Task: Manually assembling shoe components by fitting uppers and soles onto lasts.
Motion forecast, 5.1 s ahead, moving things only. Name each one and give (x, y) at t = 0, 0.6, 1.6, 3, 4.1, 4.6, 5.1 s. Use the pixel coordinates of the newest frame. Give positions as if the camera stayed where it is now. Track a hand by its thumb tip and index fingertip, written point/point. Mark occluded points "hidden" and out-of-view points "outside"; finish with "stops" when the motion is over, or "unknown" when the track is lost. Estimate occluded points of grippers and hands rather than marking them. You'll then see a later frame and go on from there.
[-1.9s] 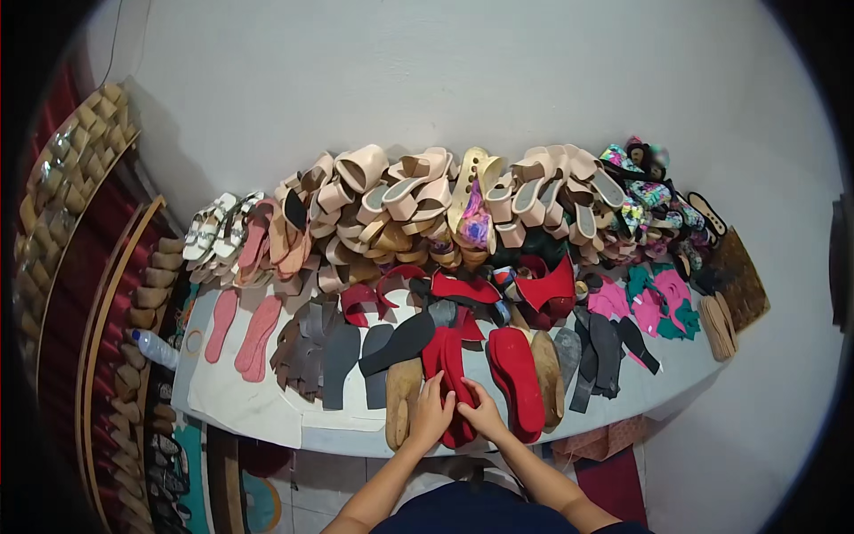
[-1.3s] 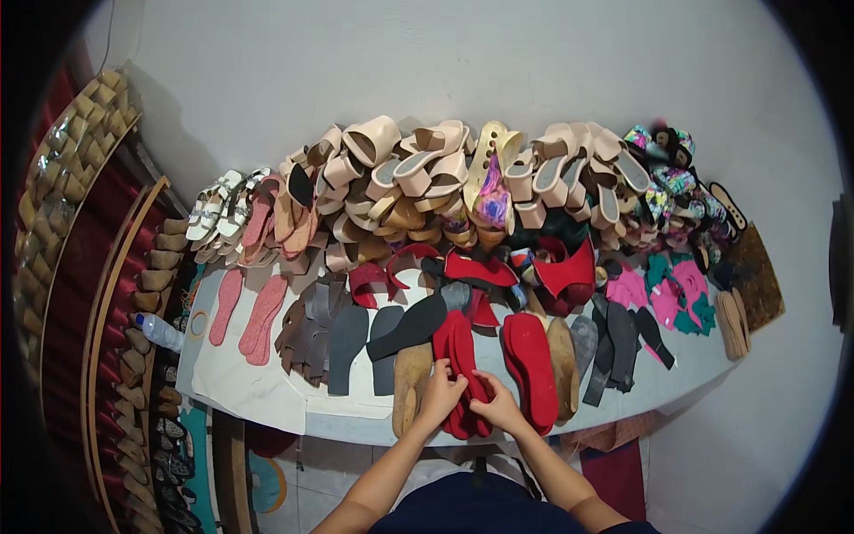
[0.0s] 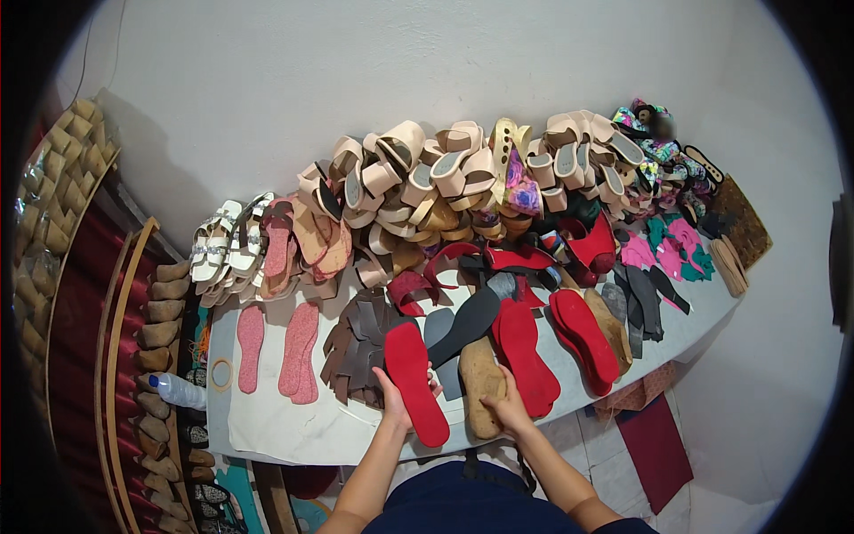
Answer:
red insole: (415, 383) (407, 349) hidden hidden hidden hidden hidden
wooden shoe last: (482, 387) (432, 383) (398, 377) (425, 404) (431, 394) stops
maroon sandal upper: (408, 292) (408, 292) (410, 291) (418, 361) (425, 291) (406, 338) (417, 326)
left hand: (369, 369)/(425, 361) (394, 362)/(438, 361) (355, 365)/(411, 364) (368, 374)/(440, 371) (380, 364)/(444, 365) stops
right hand: (483, 397)/(499, 363) (434, 408)/(450, 370) (420, 289)/(420, 291) (439, 330)/(435, 322) (452, 302)/(444, 271) (422, 333)/(420, 317) (431, 343)/(423, 325)

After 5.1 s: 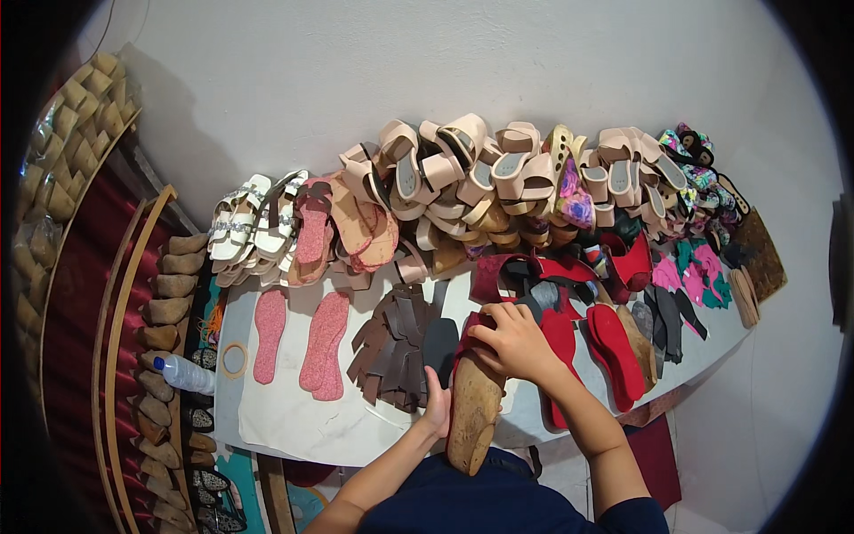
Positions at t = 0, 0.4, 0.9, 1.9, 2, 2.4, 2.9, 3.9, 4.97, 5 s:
wooden shoe last: (475, 407) (472, 407) (467, 404) (462, 403) (463, 403) (454, 406) (450, 405) (452, 403) (469, 402) (468, 402)
maroon sandal upper: (472, 334) (464, 346) (469, 363) (464, 372) (465, 372) (458, 374) (450, 372) (453, 370) (460, 373) (459, 373)
left hand: (422, 367)/(487, 369) (412, 371)/(478, 370) (433, 369)/(476, 370) (428, 373)/(471, 377) (429, 372)/(466, 373) (422, 374)/(456, 372) (418, 379)/(448, 376) (421, 377)/(448, 374) (430, 377)/(438, 372) (431, 376)/(439, 370)
right hand: (482, 351)/(477, 332) (477, 363)/(471, 347) (490, 364)/(497, 334) (501, 357)/(490, 356) (498, 357)/(486, 357) (497, 354)/(483, 358) (483, 352)/(472, 357) (499, 341)/(478, 359) (489, 354)/(471, 350) (488, 354)/(471, 349)

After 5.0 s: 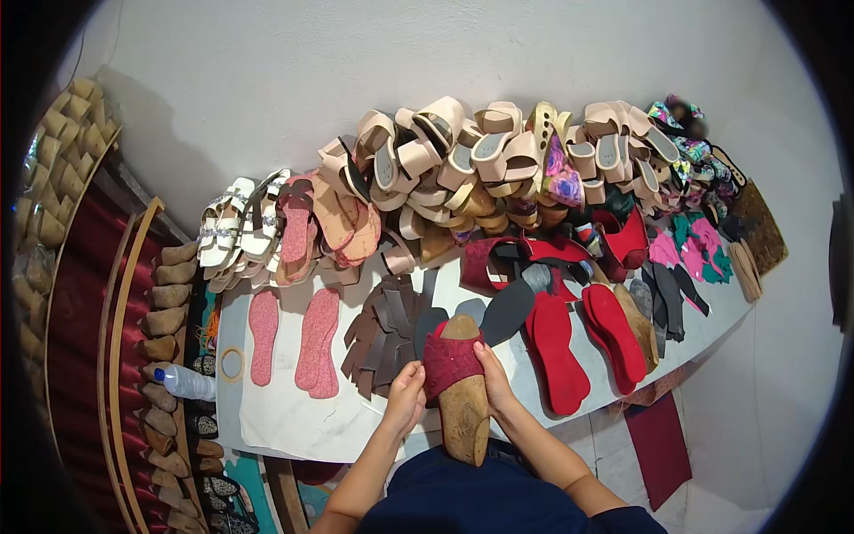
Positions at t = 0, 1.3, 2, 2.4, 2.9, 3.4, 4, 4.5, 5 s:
red insole: hidden hidden hidden hidden hidden (469, 406) (464, 388) (436, 383) (442, 395)
wooden shoe last: (462, 392) (461, 392) (461, 391) (461, 391) (462, 389) (440, 395) (440, 397) (418, 400) (426, 415)
maroon sandal upper: (451, 363) (455, 361) (453, 358) (454, 359) (460, 355) (435, 358) (447, 354) (423, 359) (427, 373)
left hand: (423, 368)/(431, 361) (441, 348)/(436, 360) (434, 401)/(433, 372) (432, 410)/(441, 378) (428, 391)/(450, 381) (428, 393)/(430, 376) (418, 381)/(418, 363) (396, 371)/(427, 357) (401, 390)/(436, 374)
right hand: (479, 343)/(462, 338) (476, 342)/(464, 341) (476, 342)/(462, 341) (475, 344)/(464, 342) (485, 346)/(468, 337) (490, 344)/(456, 332) (438, 410)/(457, 357) (457, 399)/(479, 354) (497, 335)/(476, 334)

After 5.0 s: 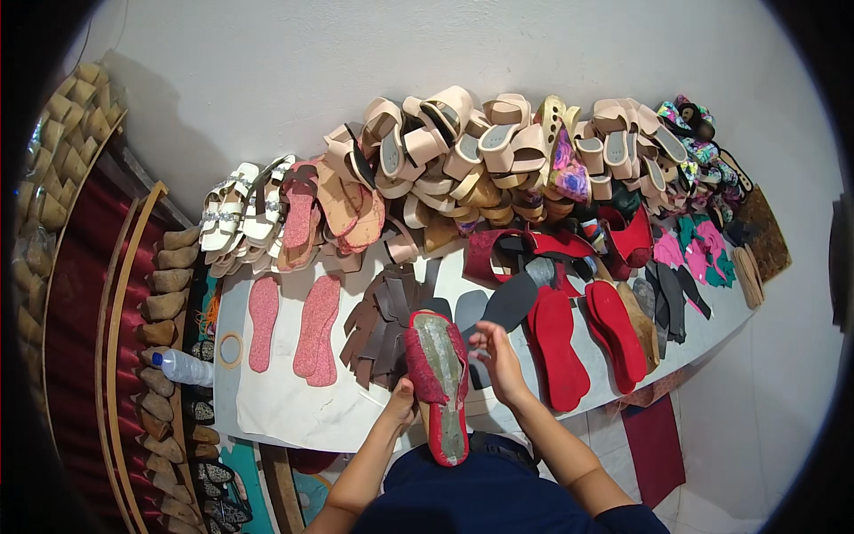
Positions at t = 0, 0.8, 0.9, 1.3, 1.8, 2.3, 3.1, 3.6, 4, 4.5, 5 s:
red insole: (442, 387) (457, 377) (457, 377) (458, 368) (463, 366) (473, 377) (476, 385) (433, 332) (440, 328) (469, 283) (528, 322)
wooden shoe last: (424, 407) (440, 400) (438, 399) (441, 390) (445, 388) (451, 394) (453, 402) (426, 361) (430, 357) (458, 365) (492, 355)
maroon sandal upper: (427, 364) (444, 354) (444, 354) (444, 342) (448, 339) (459, 349) (462, 356) (408, 314) (419, 309) (454, 256) (522, 277)
left hand: (400, 380)/(436, 365) (407, 350)/(443, 346) (409, 345)/(447, 342) (408, 339)/(446, 333) (417, 336)/(449, 335) (423, 343)/(454, 353) (425, 345)/(456, 349) (378, 325)/(411, 317) (384, 319)/(413, 325) (422, 331)/(440, 350) (497, 349)/(479, 350)
right hand: (499, 328)/(478, 326) (497, 306)/(504, 295) (493, 301)/(502, 289) (491, 292)/(506, 275) (487, 282)/(492, 268) (476, 252)/(484, 239) (468, 241)/(471, 236) (449, 379)/(476, 328) (450, 376)/(482, 339) (482, 334)/(502, 308) (556, 343)/(515, 342)

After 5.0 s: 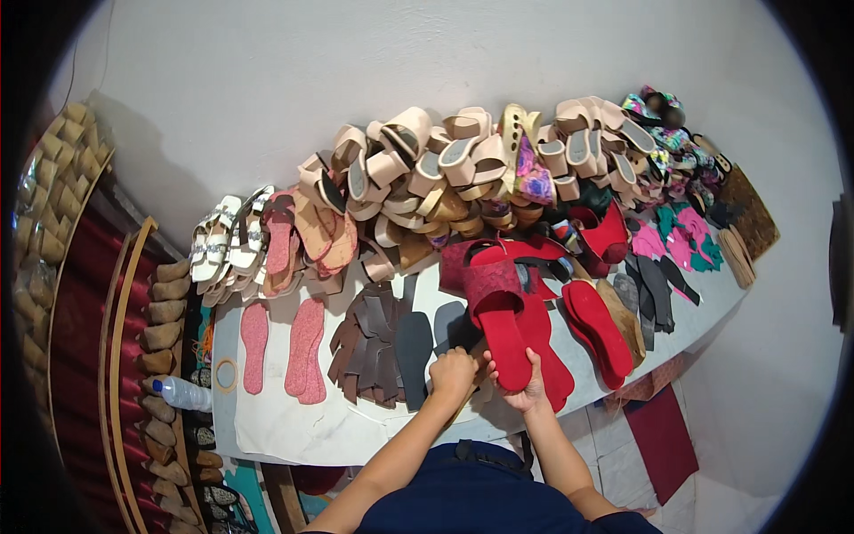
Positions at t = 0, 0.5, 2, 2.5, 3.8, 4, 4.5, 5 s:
red insole: (502, 327) (479, 329) (429, 364) (415, 356) (425, 333) (434, 333) (434, 339) (444, 350)
wooden shoe last: (476, 363) (504, 347) (476, 375) stops
maroon sandal upper: (492, 284) (464, 308) (407, 346) (397, 333) (410, 310) (421, 310) (423, 312) (436, 315)
black outsole: (463, 331) (463, 331) (473, 313) (498, 311) (482, 318) (464, 318) (460, 331) (458, 321)
left hand: (478, 357)/(460, 359) (480, 376)/(476, 369) (399, 380)/(450, 367) (376, 367)/(433, 362) (392, 336)/(444, 342) (402, 336)/(454, 342) (404, 337)/(455, 335) (417, 345)/(473, 353)
right hand: (532, 346)/(491, 348) (488, 373)/(508, 340) (493, 281)/(492, 278) (514, 254)/(506, 251) (500, 259)/(487, 264) (484, 260)/(473, 264) (472, 259)/(457, 267) (482, 256)/(474, 259)

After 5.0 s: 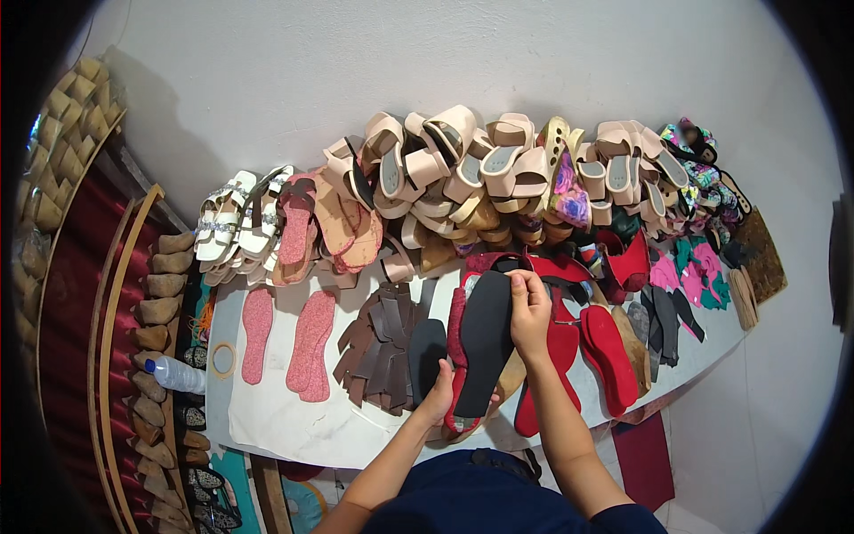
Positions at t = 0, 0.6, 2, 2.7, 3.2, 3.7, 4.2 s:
maroon sandal upper: (458, 328) (450, 342) (459, 333) (461, 339) (459, 337) (470, 343) (460, 340)
black outsole: (484, 342) (476, 351) (485, 348) (489, 350) (487, 348) (494, 351) (478, 365)
left hand: (436, 359)/(489, 370) (483, 392)/(491, 383) (487, 400)/(486, 381) (485, 408)/(495, 384) (476, 413)/(496, 383) (468, 411)/(483, 390) (473, 404)/(487, 378)
right hand: (517, 276)/(507, 277) (498, 280)/(495, 278) (485, 274)/(492, 277) (489, 258)/(489, 275) (485, 251)/(491, 281) (493, 252)/(488, 290) (467, 307)/(483, 284)

